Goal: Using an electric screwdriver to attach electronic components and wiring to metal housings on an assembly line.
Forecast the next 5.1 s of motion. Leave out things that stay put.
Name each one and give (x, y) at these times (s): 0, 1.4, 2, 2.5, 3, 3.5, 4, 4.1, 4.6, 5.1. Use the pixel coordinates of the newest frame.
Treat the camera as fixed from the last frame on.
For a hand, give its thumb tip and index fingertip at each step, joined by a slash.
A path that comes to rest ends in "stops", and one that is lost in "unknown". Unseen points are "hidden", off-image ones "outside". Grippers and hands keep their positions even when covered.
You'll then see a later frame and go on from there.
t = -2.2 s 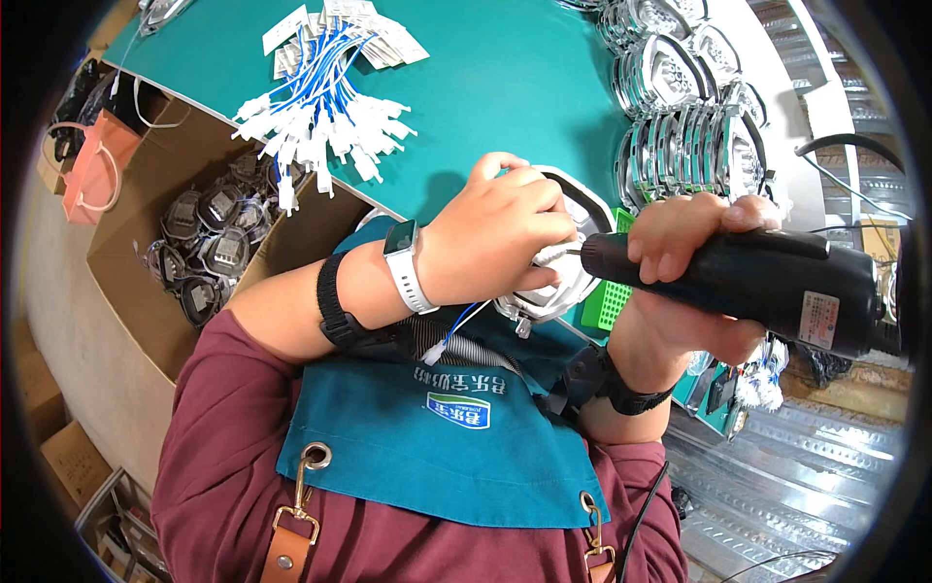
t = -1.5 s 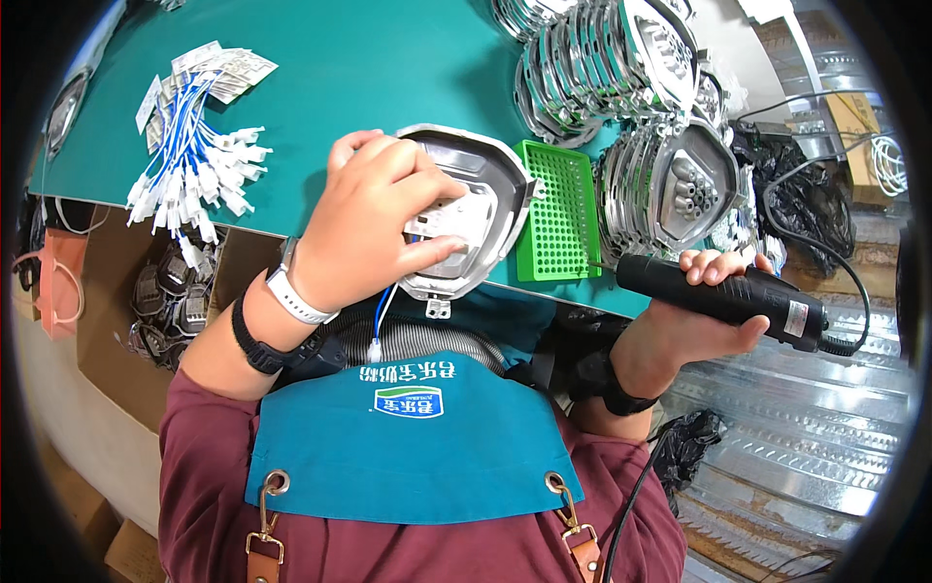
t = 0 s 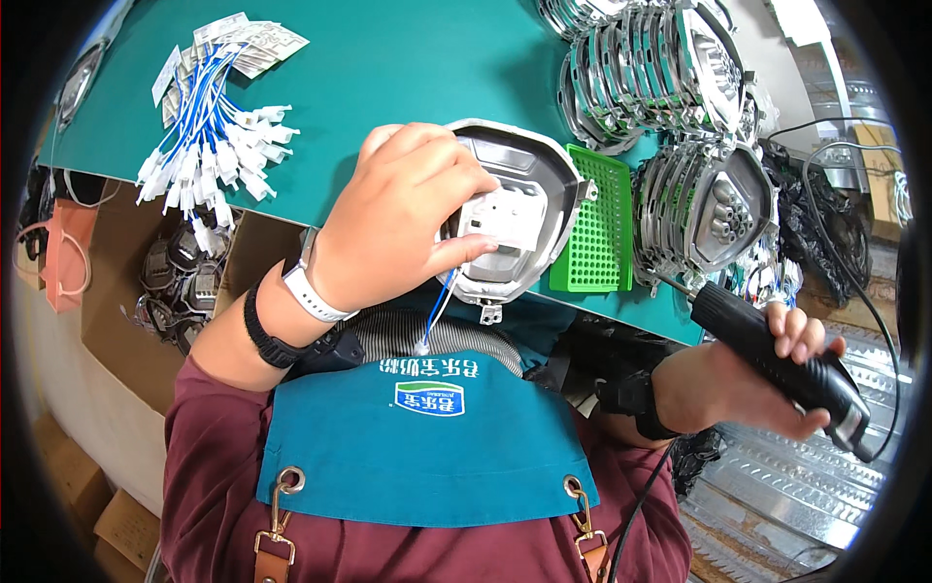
black electric screwdriver: (779, 360) (703, 184) (747, 346) (742, 318) (749, 306) (752, 291) (752, 279) (751, 282) (778, 347) (743, 284)
metal housing with wired LED board: (502, 214) (502, 214) (509, 199) (194, 353) hidden hidden hidden hidden hidden hidden
white LED board with blue and white wires: hidden hidden hidden hidden hidden hidden (239, 36) (246, 24) hidden (479, 222)
left hand: (480, 245)/(486, 184) (478, 248)/(477, 200) (480, 226)/(485, 146) (160, 346)/(190, 333) (103, 280)/(89, 286) (228, 77)/(248, 32) (230, 50)/(266, 20) (238, 42)/(275, 10) unknown
right hand: (818, 439)/(841, 337) (784, 306)/(616, 36) (783, 406)/(797, 314) (768, 386)/(780, 278) (774, 383)/(781, 263) (765, 329)/(761, 232) (769, 309)/(759, 216) (769, 303)/(761, 223) (814, 423)/(846, 320) (766, 395)/(789, 191)

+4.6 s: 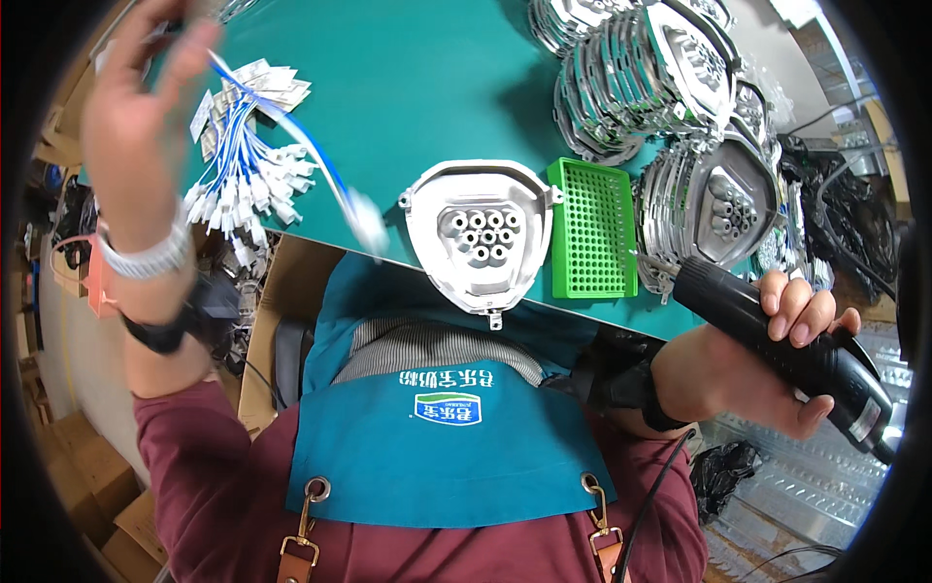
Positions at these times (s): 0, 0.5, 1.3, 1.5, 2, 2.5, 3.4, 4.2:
black electric screwdriver: (779, 345) (687, 264) (638, 186) (640, 177) (760, 308) (747, 285) (720, 288) (620, 171)
white LED board with blue and white wires: (186, 36) (482, 237) (490, 245) (491, 246) (486, 240) stops
left hand: (213, 35)/outside (476, 257)/(475, 218) (474, 262)/(479, 222) (477, 263)/(478, 228) (473, 262)/(472, 221) (474, 260)/(472, 223) (478, 264)/(479, 216) (484, 263)/(481, 222)
right hand: (822, 428)/(853, 309) (724, 380)/(730, 162) (672, 238)/(605, 91) (646, 226)/(588, 90) (804, 336)/(801, 260) (782, 303)/(770, 230) (782, 358)/(802, 206) (534, 220)/(566, 100)

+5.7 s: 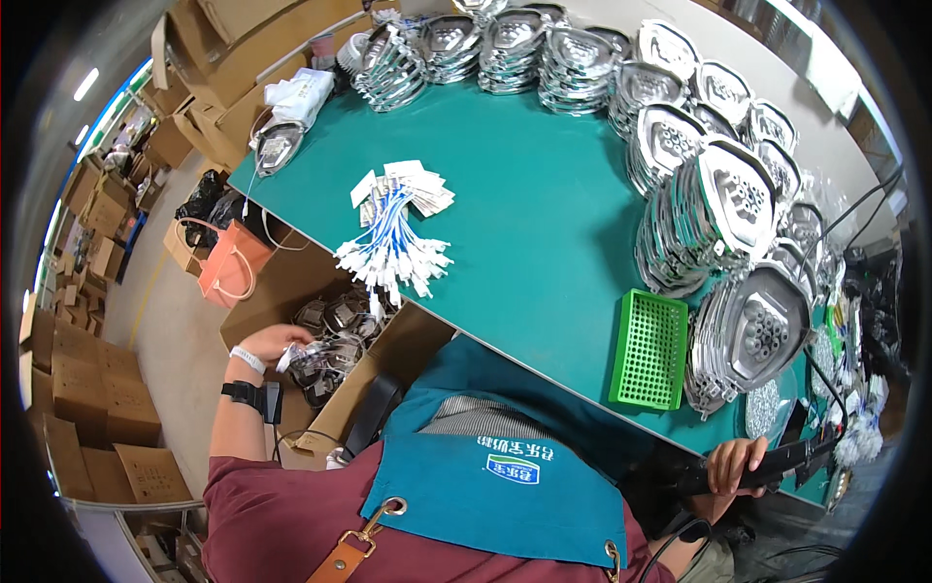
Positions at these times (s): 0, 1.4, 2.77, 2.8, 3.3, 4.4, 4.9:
black electric screwdriver: (757, 466) (754, 452) (757, 436) (756, 438) (767, 469) (741, 441) (739, 441)
stack of silver metal housings: (753, 332) (740, 319) (771, 360) (775, 361) (644, 292) (522, 255) (514, 252)
left hand: (307, 349)/(312, 347) (729, 307)/(710, 305) (747, 372)/(750, 282) (751, 378)/(757, 285) (589, 253)/(644, 250) (515, 355)/(482, 330) (518, 347)/(489, 342)
right hand: (757, 489)/(754, 459) (765, 469)/(753, 441) (776, 441)/(777, 404) (777, 445)/(778, 407) (785, 490)/(793, 436) (770, 446)/(766, 412) (766, 446)/(764, 413)

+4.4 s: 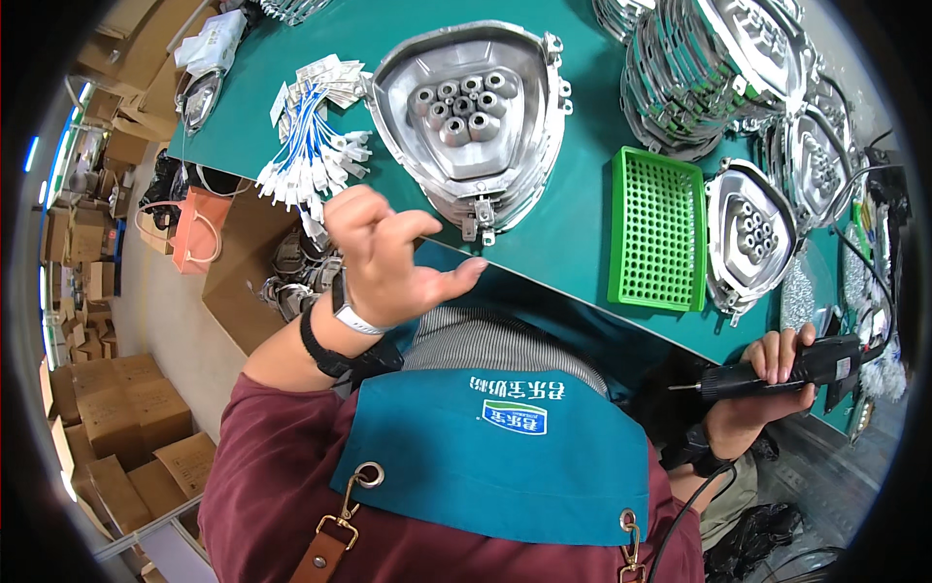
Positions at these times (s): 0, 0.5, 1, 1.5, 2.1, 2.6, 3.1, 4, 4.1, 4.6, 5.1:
stack of silver metal housings: (469, 120) (464, 121) (452, 109) (453, 112) (454, 111) (452, 108) (445, 113) (437, 114) (436, 113) (456, 117) (466, 111)
left hand: (482, 256)/(427, 228) (490, 243)/(448, 241) (442, 222)/(413, 219) (450, 226)/(406, 212) (440, 215)/(410, 205) (429, 208)/(405, 209) (442, 224)/(409, 225) (435, 220)/(413, 234) (434, 222)/(411, 237) (420, 254)/(375, 210) (470, 223)/(494, 183)

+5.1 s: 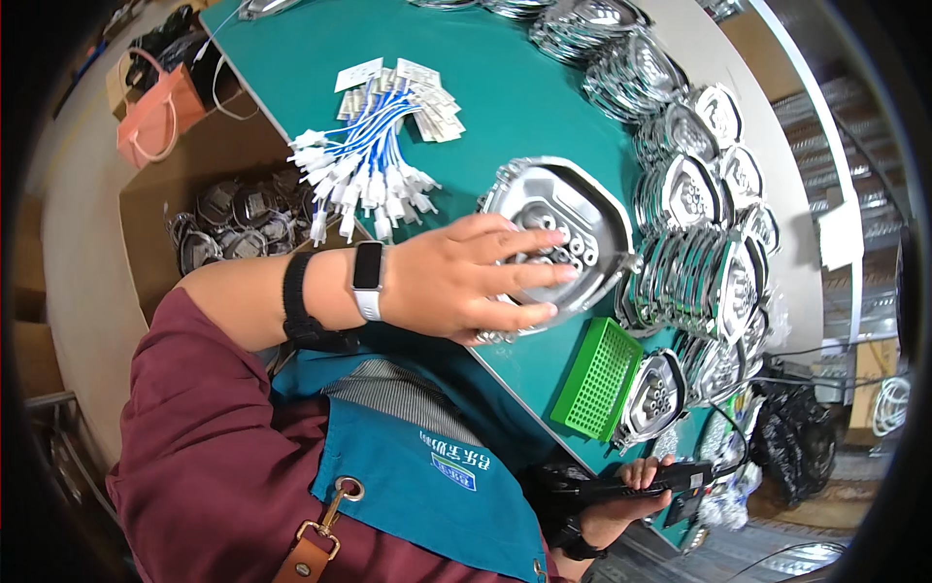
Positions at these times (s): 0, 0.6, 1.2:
black electric screwdriver: (644, 482) (712, 497) (714, 465)
stack of silver metal housings: (553, 248) (576, 302) (571, 307)
left hand: (500, 328)/(545, 316) (554, 382)/(573, 373) (553, 388)/(569, 382)
right hand: (671, 492)/(669, 460) (744, 516)/(764, 475) (750, 485)/(765, 436)

